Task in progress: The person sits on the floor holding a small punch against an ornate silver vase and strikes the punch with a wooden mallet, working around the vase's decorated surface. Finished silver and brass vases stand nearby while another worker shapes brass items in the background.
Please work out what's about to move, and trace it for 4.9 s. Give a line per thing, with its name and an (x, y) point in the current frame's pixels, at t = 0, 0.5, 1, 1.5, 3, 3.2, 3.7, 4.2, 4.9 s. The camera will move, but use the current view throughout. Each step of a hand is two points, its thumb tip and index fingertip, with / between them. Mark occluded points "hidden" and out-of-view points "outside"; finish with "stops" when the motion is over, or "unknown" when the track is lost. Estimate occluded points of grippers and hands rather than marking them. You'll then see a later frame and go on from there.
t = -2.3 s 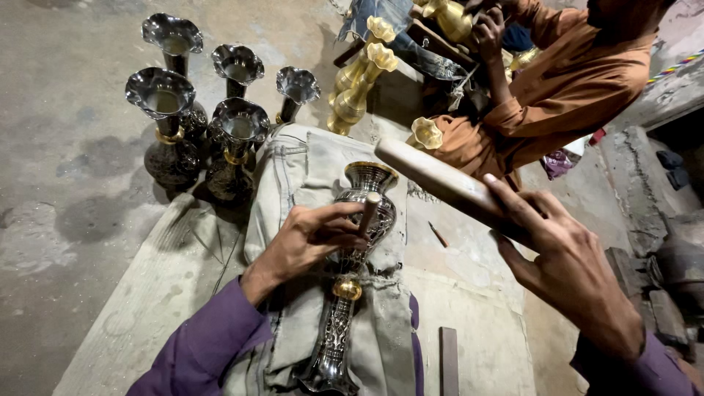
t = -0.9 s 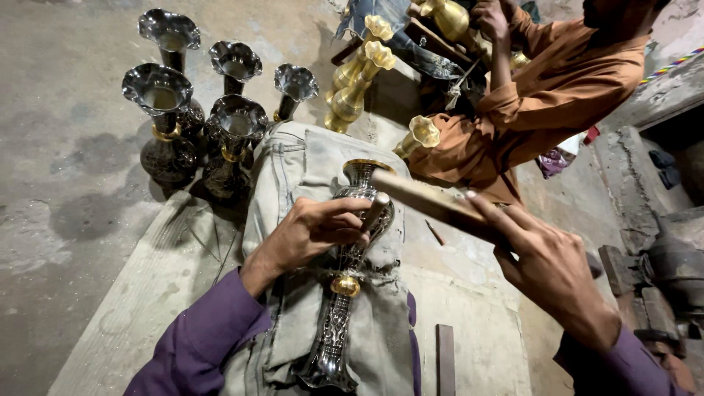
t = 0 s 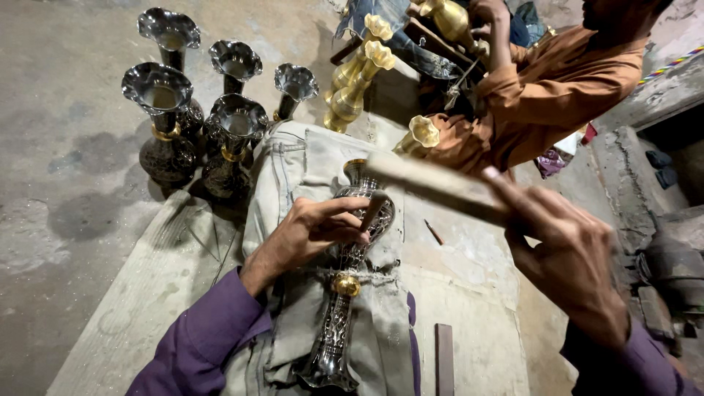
flat wooden mallet stick: (466, 195) (479, 194) (484, 191) (490, 195) (457, 212) (512, 170) (560, 172) (462, 205) (479, 186)
small metal punch: (372, 213) (372, 212) (371, 213) (370, 214) (379, 205) (379, 206) (390, 216) (380, 214) (381, 209)
left hand: (356, 237)/(372, 203) (356, 237)/(370, 204) (354, 238)/(371, 205) (354, 237)/(370, 203) (362, 233)/(377, 197) (363, 234)/(377, 198) (371, 236)/(392, 213) (363, 234)/(382, 202) (367, 228)/(381, 198)
right hand: (511, 222)/(496, 179) (512, 224)/(503, 173) (511, 227)/(507, 172) (515, 229)/(517, 176) (501, 242)/(474, 192) (501, 222)/(510, 176) (503, 225)/(522, 190) (485, 247)/(486, 194) (515, 234)/(515, 174)

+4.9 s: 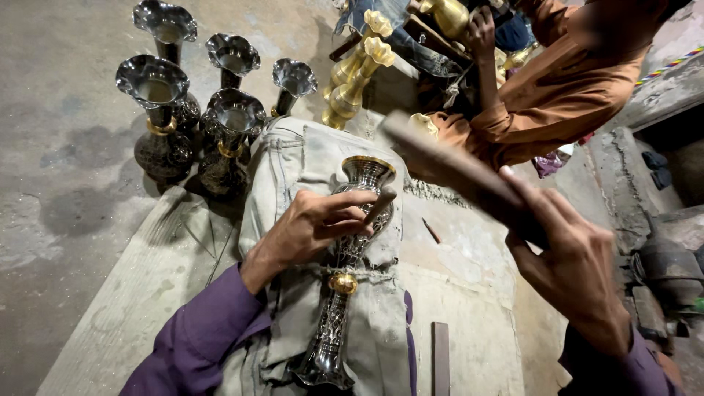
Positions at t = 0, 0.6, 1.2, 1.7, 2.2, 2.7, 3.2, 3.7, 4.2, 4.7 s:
flat wooden mallet stick: (477, 185) (460, 201) (513, 181) (515, 178) (534, 184) (525, 190) (519, 183) (452, 184) (436, 193) (480, 178)
right hand: (513, 234)/(514, 174) (508, 232)/(496, 182) (509, 220)/(530, 179) (507, 219)/(528, 176) (511, 217)/(533, 191) (514, 221)/(537, 180) (505, 220)/(534, 184) (489, 237)/(482, 173) (491, 220)/(478, 179) (473, 228)/(476, 185)

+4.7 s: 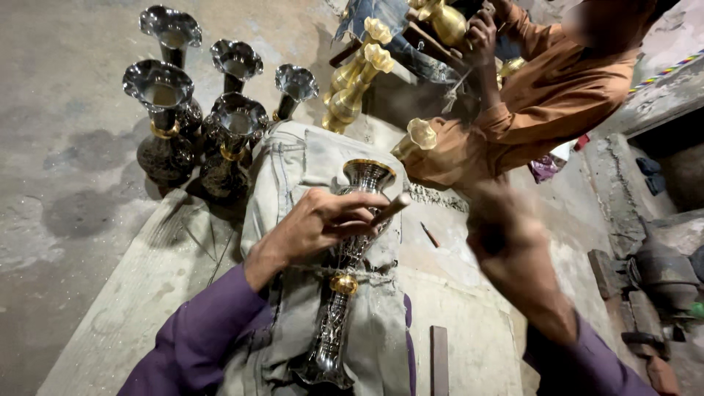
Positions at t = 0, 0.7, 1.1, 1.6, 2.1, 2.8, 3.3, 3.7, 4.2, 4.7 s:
flat wooden mallet stick: (479, 181) (448, 185) (437, 191) (437, 184) (451, 181) (453, 201) (458, 202) (443, 207) (440, 204) (503, 147)
small metal punch: (388, 211) (373, 206) (371, 207) (374, 204) (374, 207) (374, 209) (375, 209) (372, 210) (372, 206) (378, 202)
left hand: (368, 231)/(388, 205) (362, 221)/(372, 192) (364, 223)/(375, 193) (364, 224)/(377, 192) (362, 222)/(377, 192) (361, 223)/(376, 194) (362, 223)/(378, 199) (361, 222)/(377, 197) (362, 219)/(377, 192) (366, 221)/(379, 188)
right hand: (471, 231)/(474, 188) (489, 229)/(480, 177) (495, 226)/(475, 173) (497, 221)/(485, 168) (502, 221)/(503, 166) (513, 235)/(504, 183) (514, 239)/(511, 187) (497, 253)/(485, 198) (498, 251)/(482, 194) (492, 209)/(513, 155)

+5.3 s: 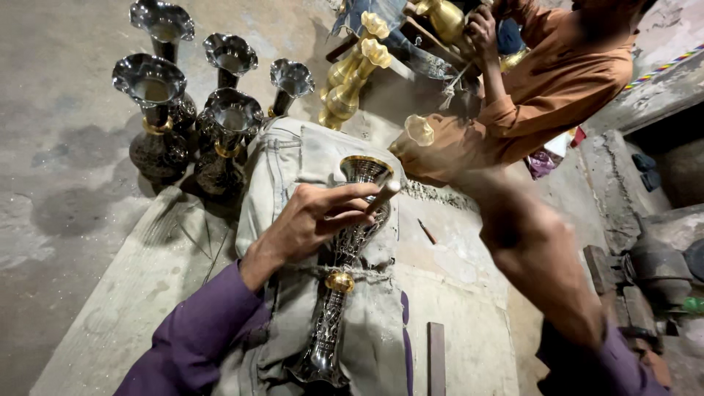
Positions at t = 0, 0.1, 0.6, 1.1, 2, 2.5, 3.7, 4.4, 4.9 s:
flat wooden mallet stick: (473, 176) (440, 177) (435, 199) (433, 214) (441, 183) (440, 180) (456, 172) (451, 146) (441, 156)
small metal punch: (380, 199) (379, 199) (380, 206) (351, 201) (348, 200) (348, 199) (350, 201) (355, 200) (357, 202)
left hand: (366, 217)/(382, 188) (364, 218)/(378, 189) (361, 222)/(378, 197) (350, 228)/(353, 192) (347, 226)/(350, 193) (350, 228)/(350, 192) (348, 230)/(350, 193) (347, 227)/(354, 188) (345, 227)/(353, 187)
right hand: (487, 222)/(472, 180) (493, 219)/(483, 174) (472, 228)/(461, 196) (476, 253)/(456, 193) (475, 198)/(455, 159) (471, 198)/(456, 154) (475, 212)/(465, 178) (486, 205)/(489, 139) (481, 208)/(474, 144)

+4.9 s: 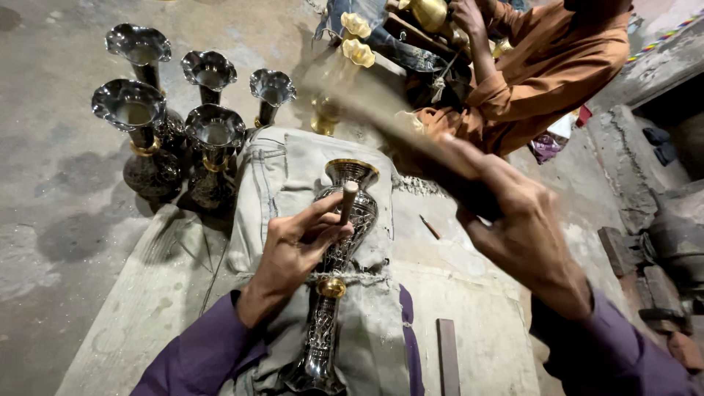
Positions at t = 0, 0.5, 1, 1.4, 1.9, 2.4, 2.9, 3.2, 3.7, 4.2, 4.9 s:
flat wooden mallet stick: (424, 152) (424, 180) (438, 104) (410, 167) (409, 179) (426, 216) (441, 170) (422, 204) (422, 207) (426, 205) (417, 208)
small metal punch: (348, 205) (338, 204) (340, 199) (340, 200) (341, 206) (354, 216) (338, 215) (329, 214) (328, 216) (328, 216) (333, 218)
left hand: (338, 231)/(342, 190) (338, 227)/(340, 189) (337, 225)/(340, 188) (342, 225)/(340, 191) (341, 223)/(348, 198) (348, 244)/(352, 206) (334, 238)/(336, 202) (326, 237)/(328, 199) (327, 239)/(328, 202) (326, 240)/(330, 207) (331, 240)/(337, 206)
right hand: (470, 201)/(455, 137) (471, 215)/(445, 152) (457, 174)/(449, 119) (448, 172)/(426, 140) (457, 190)/(421, 151) (452, 247)/(433, 192) (463, 222)/(462, 162) (450, 218)/(429, 179) (453, 218)/(431, 182) (457, 215)/(438, 181) (453, 216)/(428, 189)

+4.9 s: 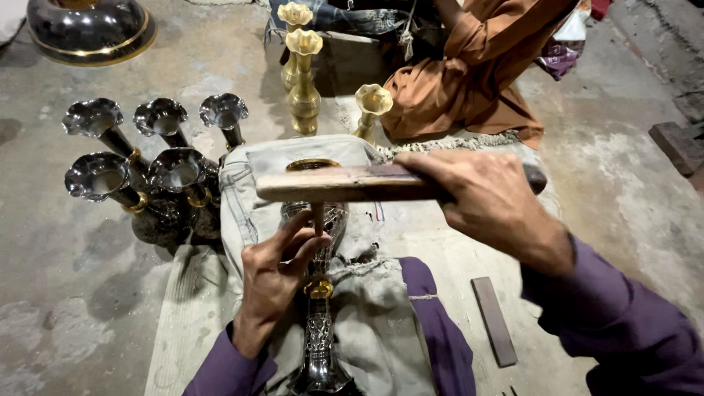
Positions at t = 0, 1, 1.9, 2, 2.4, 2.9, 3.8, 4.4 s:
flat wooden mallet stick: (398, 183) (392, 182) (376, 167) (335, 156) (356, 159) (429, 231) (434, 196) (412, 213)
small metal punch: (318, 219) (322, 217) (304, 217) (300, 215) (302, 214) (352, 222) (347, 218) (348, 217)
left hand: (323, 240)/(317, 207) (320, 237)/(322, 206) (315, 239)/(300, 206) (315, 235)/(297, 205) (315, 236)/(299, 205) (334, 247)/(349, 211) (336, 245)/(343, 208) (333, 245)/(344, 207)
right hand: (438, 180)/(403, 161) (429, 185)/(395, 159) (406, 154)/(355, 137) (384, 153)/(345, 122) (398, 164)/(351, 147) (376, 287)/(384, 266) (439, 233)/(440, 181) (437, 239)/(434, 197)

